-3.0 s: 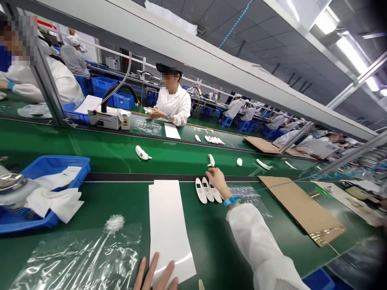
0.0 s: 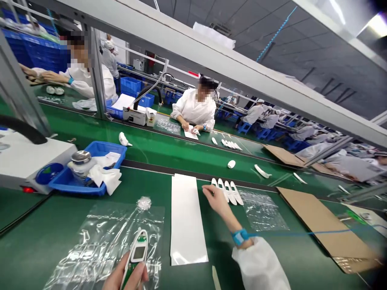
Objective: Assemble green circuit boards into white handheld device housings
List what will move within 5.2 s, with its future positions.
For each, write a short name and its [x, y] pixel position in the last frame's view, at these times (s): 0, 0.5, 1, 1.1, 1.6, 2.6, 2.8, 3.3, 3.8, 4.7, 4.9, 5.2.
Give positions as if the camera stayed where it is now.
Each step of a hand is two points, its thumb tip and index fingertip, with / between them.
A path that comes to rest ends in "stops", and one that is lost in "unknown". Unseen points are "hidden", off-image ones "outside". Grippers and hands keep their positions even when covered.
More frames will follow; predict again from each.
white thermometer body with green circuit board: hidden hidden [123, 251] [124, 268] outside outside outside outside outside hidden hidden hidden
white front cover with buttons: [232, 164] [225, 160] [173, 189] [131, 231] hidden hidden hidden hidden hidden hidden hidden hidden
right hand: [204, 188]/[202, 188] [220, 165]/[222, 163] [191, 178]/[190, 180] [175, 203]/[176, 208] [89, 258]/[86, 265] outside [62, 289]/outside outside outside unknown

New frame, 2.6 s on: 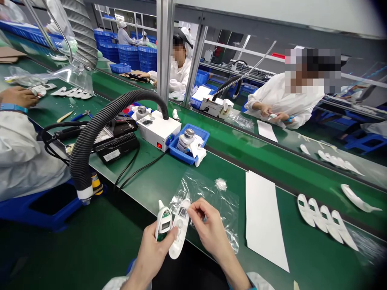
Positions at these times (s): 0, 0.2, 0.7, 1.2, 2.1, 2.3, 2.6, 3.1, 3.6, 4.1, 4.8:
white thermometer body with green circuit board: [163, 223] [165, 223] [165, 224] [153, 228] [73, 230] [72, 231] [54, 234] [108, 240] [122, 248] [132, 244] [166, 241]
white front cover with buttons: [179, 230] [184, 230] [186, 229] [131, 240] outside outside outside hidden hidden hidden [178, 285]
left hand: [179, 224]/[175, 234] [181, 225]/[177, 232] [181, 226]/[177, 233] [162, 226]/[163, 223] [64, 215]/[90, 218] [66, 215]/[93, 221] [44, 222]/[73, 230] [101, 222]/[122, 232] [118, 227]/[138, 237] [131, 227]/[140, 222] [176, 234]/[178, 225]
right hand: [191, 208]/[192, 219] [191, 207]/[193, 219] [187, 213]/[193, 217] [169, 220]/[169, 221] [94, 204]/[90, 221] [95, 203]/[92, 221] [83, 201]/[75, 221] [141, 231]/[123, 241] [158, 248]/[140, 258] [163, 251]/[147, 249] [170, 254]/[172, 232]

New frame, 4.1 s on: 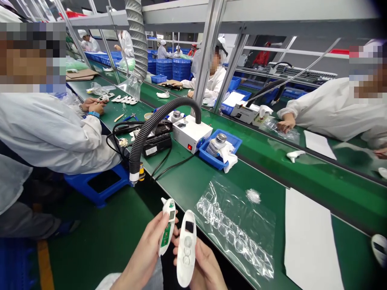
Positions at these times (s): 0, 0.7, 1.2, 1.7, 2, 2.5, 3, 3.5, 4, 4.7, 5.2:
white thermometer body with green circuit board: [167, 226] [197, 233] [232, 262] [289, 286] [304, 267] [299, 260] [298, 267] [293, 266] [294, 268] [291, 269] [295, 271]
white front cover with buttons: [186, 248] [202, 239] [239, 266] outside [312, 277] [306, 268] [300, 266] [294, 266] [295, 268] [292, 268] [295, 272]
left hand: [168, 211]/[173, 211] [208, 229]/[208, 222] [243, 259]/[237, 251] unknown
right hand: [196, 240]/[179, 235] [201, 245]/[201, 228] [249, 251]/[235, 234] [309, 283]/[285, 264] [318, 248]/[308, 242] [315, 236]/[316, 242] [319, 265]/[322, 283] [309, 254]/[311, 268] [308, 254]/[310, 269] [308, 256]/[308, 269] [303, 256]/[294, 244]

